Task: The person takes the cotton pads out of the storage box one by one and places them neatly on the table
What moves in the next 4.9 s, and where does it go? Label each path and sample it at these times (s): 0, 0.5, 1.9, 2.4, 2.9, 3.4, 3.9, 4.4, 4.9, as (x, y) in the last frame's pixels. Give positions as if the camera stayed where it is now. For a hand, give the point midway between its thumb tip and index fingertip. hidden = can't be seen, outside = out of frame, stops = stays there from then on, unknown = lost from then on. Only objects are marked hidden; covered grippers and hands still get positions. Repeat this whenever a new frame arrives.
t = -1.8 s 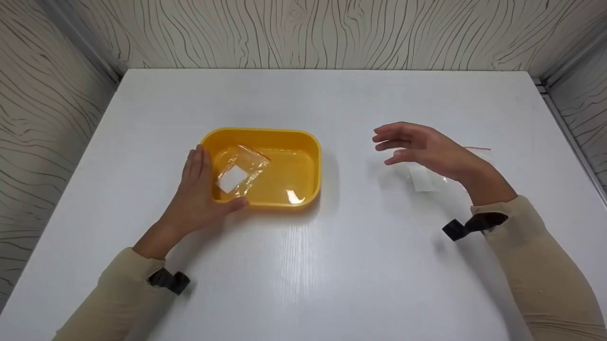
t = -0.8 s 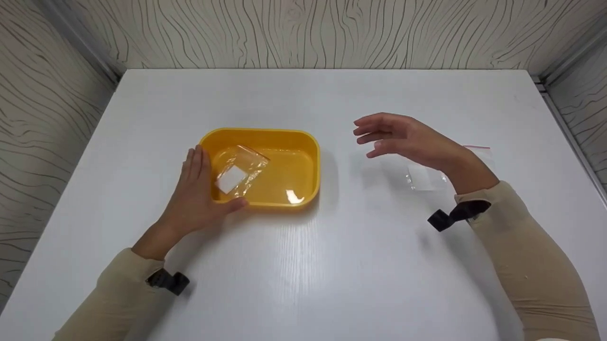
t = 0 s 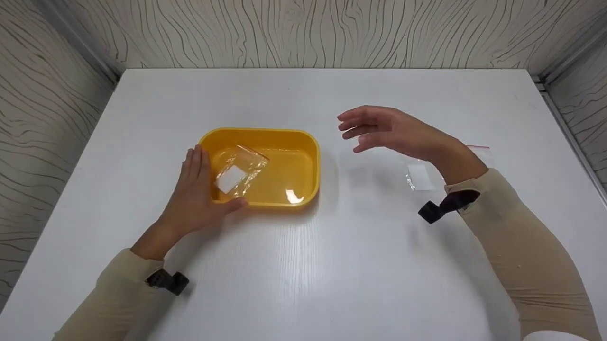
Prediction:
right hand: (355, 139) (339, 134) (294, 132) (282, 136) (273, 146) (263, 148) (260, 161) (262, 165) (256, 161)

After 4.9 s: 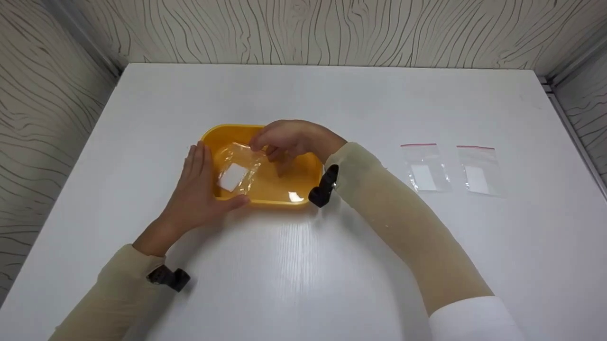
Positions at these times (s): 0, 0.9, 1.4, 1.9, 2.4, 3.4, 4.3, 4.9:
right hand: (259, 158) (250, 161) (247, 161) (242, 161) (245, 160) (230, 161) (241, 174) (254, 186)

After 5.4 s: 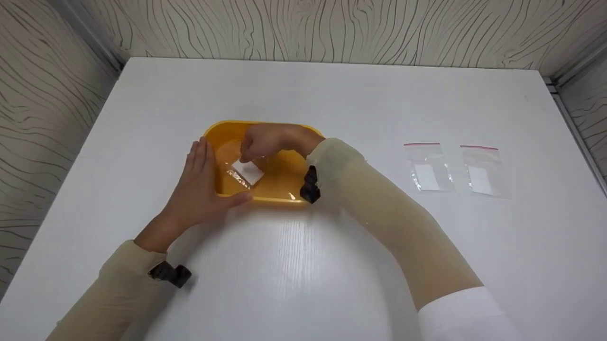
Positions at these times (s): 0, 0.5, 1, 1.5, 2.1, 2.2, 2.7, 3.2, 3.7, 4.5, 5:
clear zip bag with white cotton pad: (242, 163) (233, 168) (231, 166) (231, 166) (229, 166) (227, 167) (230, 166) (230, 161) (232, 157) (242, 153) (242, 147)
right hand: (257, 170) (247, 167) (241, 159) (247, 160) (235, 160) (235, 162) (235, 163) (239, 161) (240, 156) (249, 150) (251, 145)

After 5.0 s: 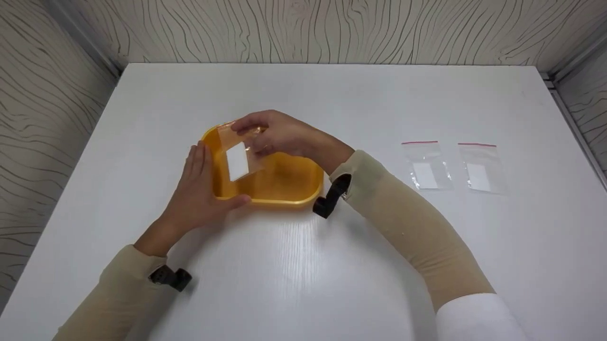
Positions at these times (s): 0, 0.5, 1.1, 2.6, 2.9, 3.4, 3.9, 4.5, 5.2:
clear zip bag with white cotton pad: (240, 151) (244, 142) (248, 141) (284, 140) (292, 141) (302, 142) (314, 144) (324, 147) (338, 149)
right hand: (248, 148) (254, 141) (258, 141) (294, 139) (302, 140) (312, 142) (326, 143) (336, 147) (351, 148)

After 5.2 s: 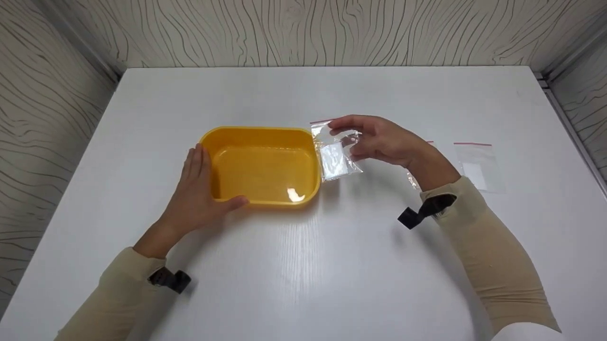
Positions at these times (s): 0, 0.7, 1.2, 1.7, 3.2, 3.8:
clear zip bag with white cotton pad: (335, 150) (350, 151) (363, 154) (367, 156) (365, 165) (368, 166)
right hand: (347, 149) (362, 151) (373, 155) (377, 158) (377, 166) (378, 168)

